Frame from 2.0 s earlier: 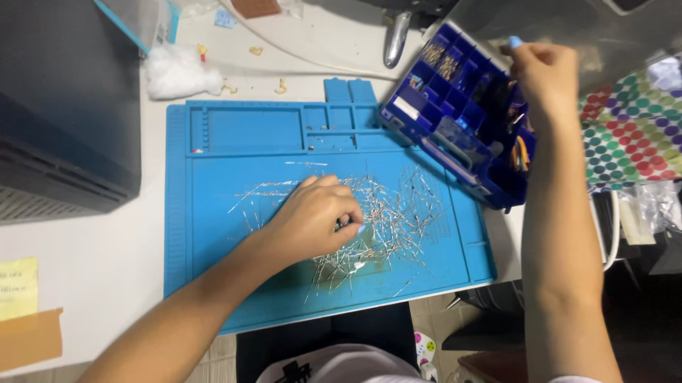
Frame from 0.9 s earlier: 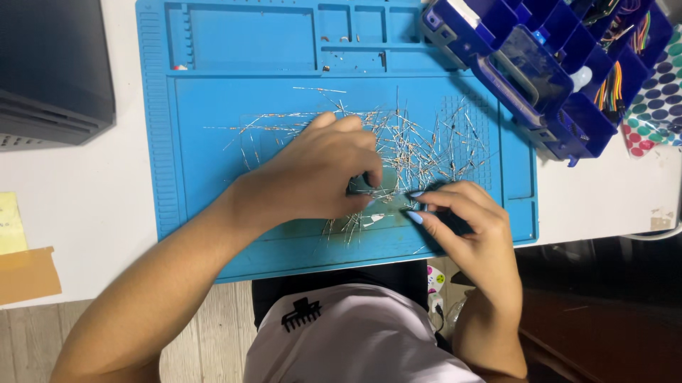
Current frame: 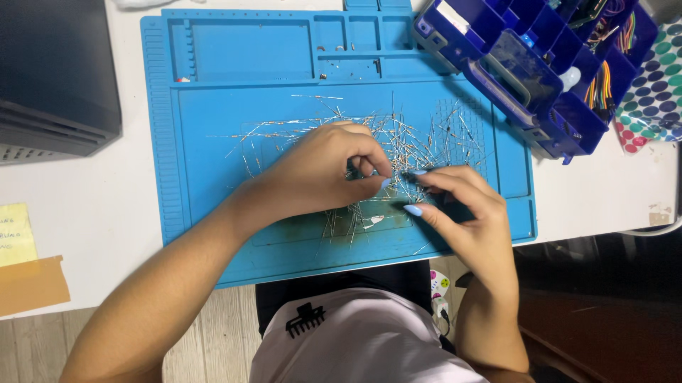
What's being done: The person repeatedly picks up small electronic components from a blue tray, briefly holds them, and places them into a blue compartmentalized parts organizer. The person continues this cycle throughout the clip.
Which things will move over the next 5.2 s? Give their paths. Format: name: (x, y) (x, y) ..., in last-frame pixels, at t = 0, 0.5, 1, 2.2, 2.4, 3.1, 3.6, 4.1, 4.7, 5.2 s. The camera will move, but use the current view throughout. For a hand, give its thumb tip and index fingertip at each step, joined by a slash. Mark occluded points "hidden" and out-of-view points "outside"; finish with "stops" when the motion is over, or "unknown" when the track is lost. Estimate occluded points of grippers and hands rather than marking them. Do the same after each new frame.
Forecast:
small wire-lead electronic component: (396, 181) (405, 187) (412, 182) hidden hidden hidden hidden hidden hidden hidden
left hand: (377, 182)/(385, 180) (382, 195)/(390, 195) (397, 195)/(399, 201) (392, 188)/(388, 172) (379, 206)/(384, 162) (384, 175)/(380, 176) (350, 79)/(359, 76) (332, 66)/(341, 61) (358, 161)/(352, 124) (381, 166)/(375, 129)
right hand: (413, 204)/(419, 179) (419, 176)/(417, 173) (423, 171)/(420, 177) outside (499, 162)/(491, 142) (405, 201)/(411, 168) (377, 225)/(376, 173) (354, 259)/(346, 206) (393, 230)/(391, 191) (408, 242)/(404, 203)

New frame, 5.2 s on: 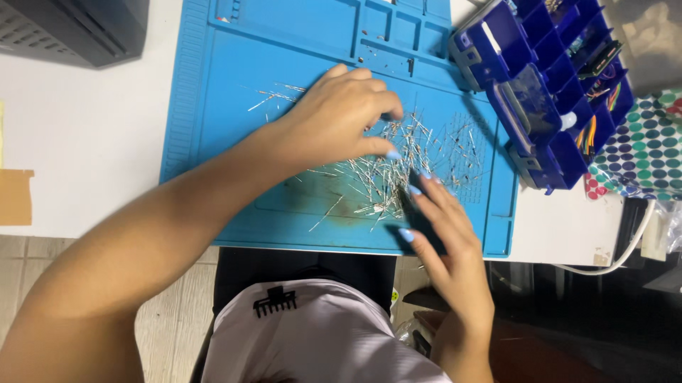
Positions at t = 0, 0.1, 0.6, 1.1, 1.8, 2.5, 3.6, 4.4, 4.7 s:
small wire-lead electronic component: hidden hidden hidden hidden hidden (428, 214) (440, 210) (564, 16) hidden
left hand: (396, 158)/(397, 122) (398, 138)/(399, 123) (394, 223)/(407, 183) (403, 238)/(408, 187) (396, 233)/(396, 193) (416, 205)/(412, 211) (428, 214)/(433, 213) (407, 210)/(409, 209) (403, 205)/(403, 203)
right hand: (409, 233)/(413, 196) (427, 230)/(430, 194) (435, 233)/(441, 200) (425, 234)/(435, 198) (419, 218)/(426, 209) (450, 216)/(447, 218) (453, 214)/(447, 212) (583, 2)/(584, 12) (629, 12)/(610, 17)

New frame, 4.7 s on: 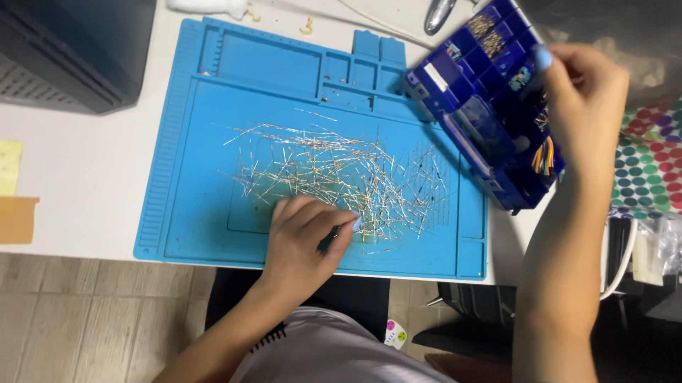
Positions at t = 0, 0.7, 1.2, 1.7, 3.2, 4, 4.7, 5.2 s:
small wire-lead electronic component: hidden hidden (348, 199) (369, 206) (406, 216) (514, 58) hidden hidden
left hand: (351, 224)/(353, 223) (340, 180)/(350, 184) (325, 186)/(326, 197) (350, 203)/(346, 202) (386, 216)/(385, 214) (352, 213)/(356, 210) (355, 210)/(356, 203) (359, 211)/(357, 188)
right hand: (540, 50)/(531, 55) (369, 251)/(363, 217) (367, 251)/(367, 212) (381, 236)/(391, 205) (420, 223)/(416, 212) (536, 49)/(532, 59) (457, 169)/(453, 161) (383, 244)/(383, 212)

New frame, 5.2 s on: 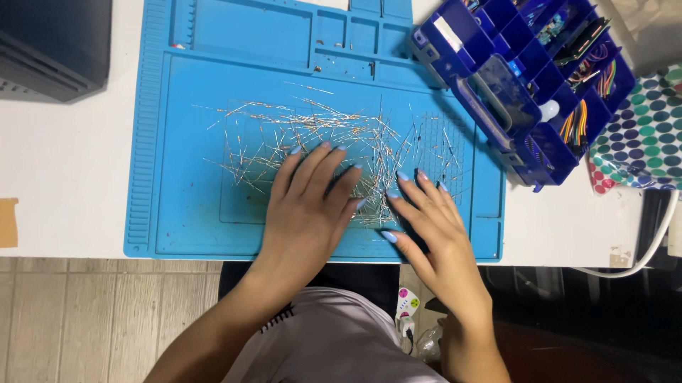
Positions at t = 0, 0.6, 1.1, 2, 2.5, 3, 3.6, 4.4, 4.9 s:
small wire-lead electronic component: hidden hidden (388, 210) (417, 210) (437, 212) (421, 211) (483, 156) hidden hidden
left hand: (360, 196)/(356, 171) (377, 215)/(371, 202) (375, 201)/(370, 201) (391, 208)/(399, 209) (421, 212)/(429, 219) (409, 196)/(412, 217) (409, 209)/(400, 223) (379, 198)/(378, 204) (357, 207)/(376, 187)
right hand: (388, 232)/(387, 196) (393, 225)/(404, 205) (407, 225)/(416, 205) (445, 205)/(440, 210) (452, 202)/(446, 211) (442, 202)/(435, 203) (503, 146)/(501, 156) outside/(616, 8) (419, 221)/(429, 182)

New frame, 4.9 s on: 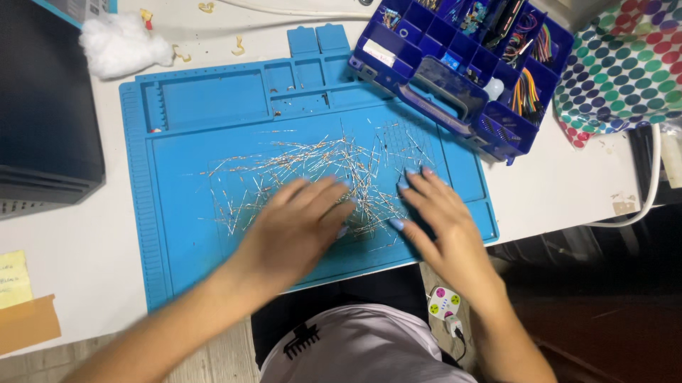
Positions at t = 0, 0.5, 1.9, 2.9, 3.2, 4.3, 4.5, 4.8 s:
small wire-lead electronic component: hidden hidden (317, 211) (323, 209) (343, 204) (309, 180) (311, 169) outside
left hand: (339, 227)/(352, 204) (315, 207)/(314, 175) (311, 215)/(299, 209) (313, 209)/(306, 211) (311, 211)/(307, 212) (308, 190)/(308, 196) (307, 186)/(314, 197) (310, 189)/(308, 200)
right hand: (399, 225)/(399, 187) (367, 234)/(364, 199) (324, 226)/(328, 206) (338, 206)/(338, 207) (358, 194)/(357, 196) (311, 175)/(308, 169) (319, 159)/(319, 159) outside

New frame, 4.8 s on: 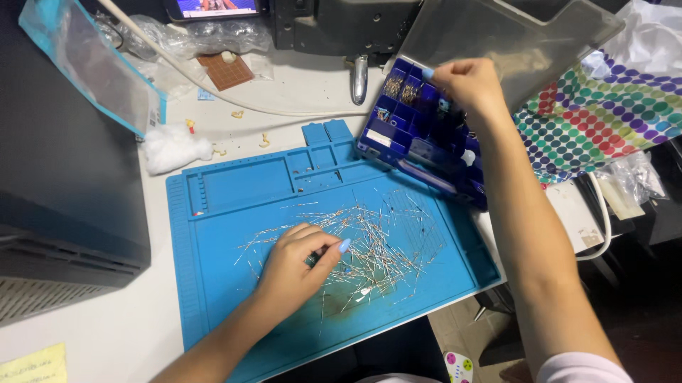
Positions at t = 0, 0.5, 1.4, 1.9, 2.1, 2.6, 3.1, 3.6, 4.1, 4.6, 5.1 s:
small wire-lead electronic component: hidden hidden hidden hidden hidden (386, 255) (391, 255) (368, 257) (395, 198) (414, 81) hidden
left hand: (344, 247)/(341, 257) (328, 243)/(326, 242) (361, 293)/(357, 238) (367, 298)/(363, 242) (368, 302)/(368, 247) (367, 307)/(368, 253) (360, 283)/(358, 247) (356, 270)/(351, 271) (350, 258)/(345, 269) (348, 256)/(344, 263) (347, 252)/(346, 258)
right hand: (429, 74)/(432, 82) (405, 123)/(409, 135) (378, 287)/(380, 238) (387, 288)/(388, 241) (391, 284)/(392, 255) (399, 262)/(400, 261) (414, 250)/(411, 253) (383, 250)/(381, 253) (402, 189)/(405, 189) (419, 72)/(426, 77) (432, 174)/(427, 172)

